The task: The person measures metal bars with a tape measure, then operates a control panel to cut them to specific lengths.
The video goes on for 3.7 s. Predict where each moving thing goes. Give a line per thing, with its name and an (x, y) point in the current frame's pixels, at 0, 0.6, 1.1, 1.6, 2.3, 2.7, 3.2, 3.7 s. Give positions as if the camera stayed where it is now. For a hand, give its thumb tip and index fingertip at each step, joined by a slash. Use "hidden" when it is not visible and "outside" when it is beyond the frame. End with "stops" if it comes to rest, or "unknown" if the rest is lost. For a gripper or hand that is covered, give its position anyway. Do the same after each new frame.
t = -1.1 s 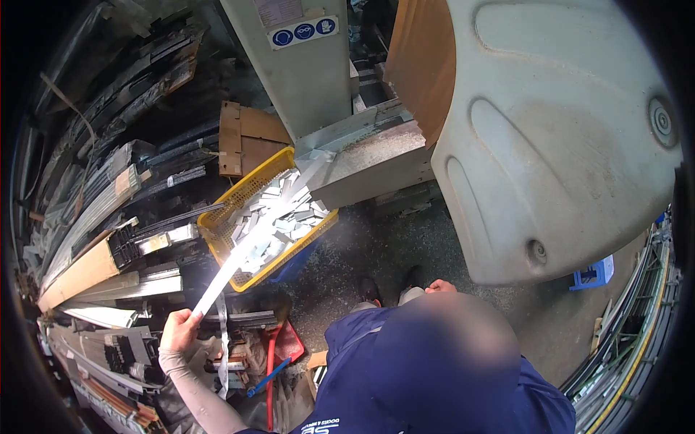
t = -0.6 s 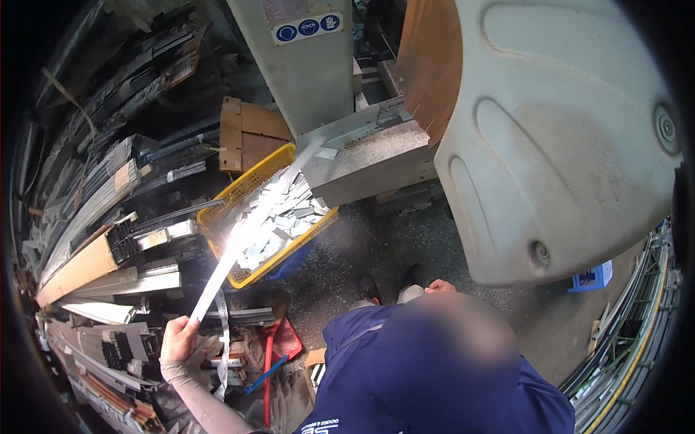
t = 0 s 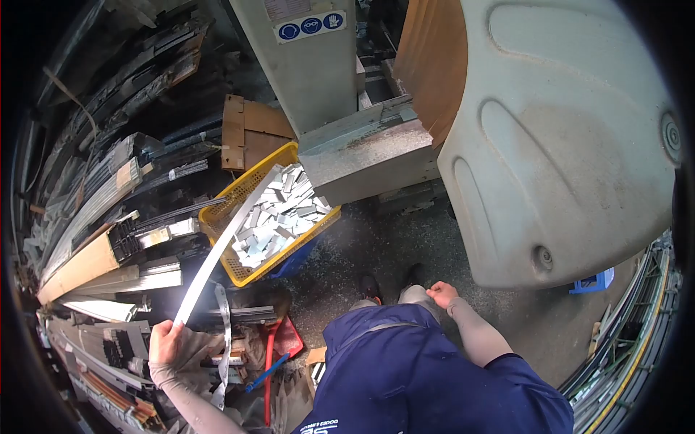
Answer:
long flat silver metal strip: (219, 246) (273, 239) (290, 229) (283, 234) (283, 234) (283, 234) hidden hidden
left hand: (181, 321)/(179, 339) (282, 292)/(280, 299) (306, 282)/(293, 285) (364, 271)/(357, 278) (490, 321)/(480, 317) (511, 311)/(503, 307) (567, 275)/(560, 272) (593, 264)/(590, 260)
right hand: (427, 291)/(432, 290) (428, 286)/(433, 285) (458, 313)/(463, 312) (457, 311)/(457, 311) (489, 386)/(487, 389) (507, 362)/(504, 362) (564, 348)/(561, 349) (569, 332)/(565, 335)

